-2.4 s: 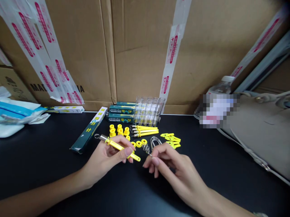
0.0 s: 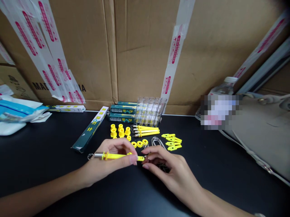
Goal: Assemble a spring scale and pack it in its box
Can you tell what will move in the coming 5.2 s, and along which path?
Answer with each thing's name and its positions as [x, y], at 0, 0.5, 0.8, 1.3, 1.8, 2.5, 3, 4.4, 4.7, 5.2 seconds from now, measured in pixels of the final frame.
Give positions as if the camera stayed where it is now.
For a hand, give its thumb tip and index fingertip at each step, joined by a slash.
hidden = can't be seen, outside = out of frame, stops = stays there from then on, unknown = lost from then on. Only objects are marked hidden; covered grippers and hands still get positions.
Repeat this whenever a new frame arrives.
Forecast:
yellow scale rod with spring and ring: [118, 157] [117, 152] [119, 157] [121, 159] [122, 156] [135, 147] [132, 159] [130, 158] stops
metal wire hook: [147, 159] [147, 155] [149, 156] [147, 159] [146, 154] [157, 162] [148, 156] [138, 160] [137, 158] [137, 157]
left hand: [139, 157]/[135, 159] [134, 145]/[133, 157] [139, 155]/[137, 162] [141, 163]/[142, 161] [141, 161]/[138, 157] [120, 139]/[124, 130] [138, 161]/[139, 153] [136, 160]/[142, 160] [135, 160]/[140, 168] [136, 160]/[137, 163]
right hand: [145, 164]/[142, 155] [149, 156]/[149, 151] [153, 155]/[151, 150] [148, 159]/[145, 160] [142, 166]/[143, 151] [152, 155]/[153, 157] [145, 166]/[145, 162] [143, 164]/[143, 171] [140, 168]/[144, 172] [141, 165]/[142, 174]

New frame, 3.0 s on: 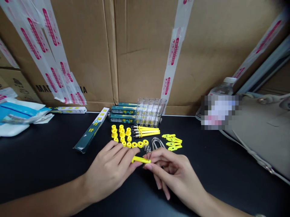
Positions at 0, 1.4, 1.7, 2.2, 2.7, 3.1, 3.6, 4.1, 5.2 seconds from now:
metal wire hook: [149, 156] [138, 160] [137, 158] [137, 157] [140, 155] [139, 155] [138, 156] stops
left hand: [139, 161]/[139, 153] [137, 160]/[142, 160] [135, 160]/[141, 168] [137, 160]/[138, 163] [141, 161]/[139, 158] [141, 159]/[140, 157] [142, 162]/[137, 161] stops
right hand: [146, 165]/[145, 162] [143, 164]/[144, 171] [140, 167]/[144, 172] [142, 164]/[142, 174] [144, 161]/[147, 173] [144, 158]/[147, 176] [141, 160]/[144, 176] [142, 159]/[142, 173] [140, 162]/[146, 177]

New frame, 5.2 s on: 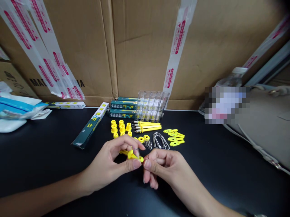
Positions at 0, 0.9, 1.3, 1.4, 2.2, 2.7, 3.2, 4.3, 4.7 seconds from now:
yellow scale rod with spring and ring: [130, 154] [129, 153] [129, 154] [128, 154] [128, 154] [128, 155] [129, 154] [129, 161] [132, 157]
metal wire hook: [137, 154] [136, 154] [136, 156] [136, 156] [135, 157] [135, 158] [136, 156] [139, 163] [145, 151]
left hand: [142, 162]/[136, 158] [141, 156]/[134, 159] [140, 156]/[136, 159] [139, 157]/[135, 161] [139, 157]/[132, 161] [139, 157]/[132, 163] [141, 156]/[134, 160] [138, 161]/[142, 158] [138, 160]/[142, 160]
right hand: [141, 159]/[147, 174] [142, 157]/[145, 174] [139, 160]/[145, 174] [139, 160]/[144, 174] [137, 157]/[144, 169] [138, 158]/[143, 169] [142, 158]/[145, 171] [141, 171]/[141, 178] [146, 161]/[137, 170]

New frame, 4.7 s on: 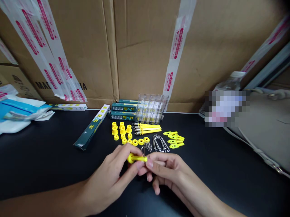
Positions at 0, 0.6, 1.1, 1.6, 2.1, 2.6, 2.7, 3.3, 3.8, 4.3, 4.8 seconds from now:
yellow scale rod with spring and ring: [132, 159] [137, 168] [136, 161] [132, 168] [132, 162] [128, 165] [127, 162] [128, 159] [128, 161] [127, 158] [126, 157]
metal wire hook: [144, 153] [149, 164] [144, 153] [144, 163] [145, 159] [142, 155] [142, 154] [141, 156] [141, 155] [139, 151] [138, 155]
left hand: [138, 161]/[142, 161] [140, 169]/[139, 184] [138, 161]/[138, 177] [146, 173]/[145, 169] [144, 166]/[144, 157] [144, 166]/[140, 160] [142, 165]/[140, 161] [139, 161]/[139, 157] [143, 163]/[140, 158] [139, 160]/[136, 156] [138, 160]/[138, 159]
right hand: [145, 162]/[137, 170] [133, 183]/[137, 196] [139, 169]/[141, 176] [143, 163]/[136, 157] [147, 162]/[145, 154] [147, 164]/[146, 146] [145, 163]/[141, 149] [143, 163]/[140, 162] [145, 165]/[144, 165] [144, 164]/[145, 170] [142, 161]/[142, 170]

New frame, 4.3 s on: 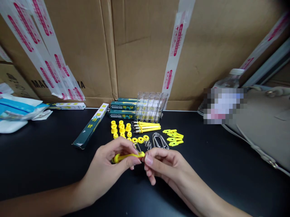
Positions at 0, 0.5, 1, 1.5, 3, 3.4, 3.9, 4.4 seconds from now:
yellow scale rod with spring and ring: [126, 157] [126, 155] [126, 159] [128, 161] [134, 169] [136, 171] [136, 170] [133, 166]
metal wire hook: [138, 149] [138, 153] [136, 161] [139, 157] [136, 179] [139, 180] [139, 179] [138, 171]
left hand: [139, 158]/[136, 154] [138, 158]/[138, 157] [136, 158]/[137, 165] [144, 167]/[138, 162] [138, 169]/[118, 185] [136, 172]/[121, 190] [137, 172]/[120, 190] [134, 168]/[125, 189]
right hand: [144, 162]/[145, 168] [142, 159]/[142, 168] [143, 160]/[141, 169] [146, 162]/[145, 169] [139, 160]/[141, 167] [140, 161]/[145, 172] [137, 160]/[142, 169] [139, 169]/[138, 162]

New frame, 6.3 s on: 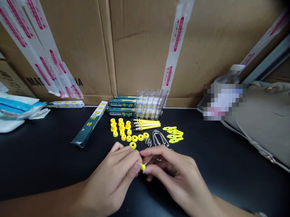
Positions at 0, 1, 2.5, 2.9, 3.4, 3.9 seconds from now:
yellow scale rod with spring and ring: [140, 166] [141, 175] [139, 160] [132, 157] [130, 157] [125, 156]
metal wire hook: [149, 160] [136, 179] [141, 172] [143, 170] [144, 158] [140, 166]
left hand: [138, 162]/[138, 179] [135, 175]/[129, 189] [135, 162]/[136, 174] [132, 159]/[140, 152] [133, 155]/[137, 152] [132, 154]/[132, 149]
right hand: [144, 167]/[141, 159] [153, 177]/[150, 172] [148, 159]/[140, 159] [141, 179]/[140, 149] [149, 162]/[151, 171] [140, 177]/[144, 169]

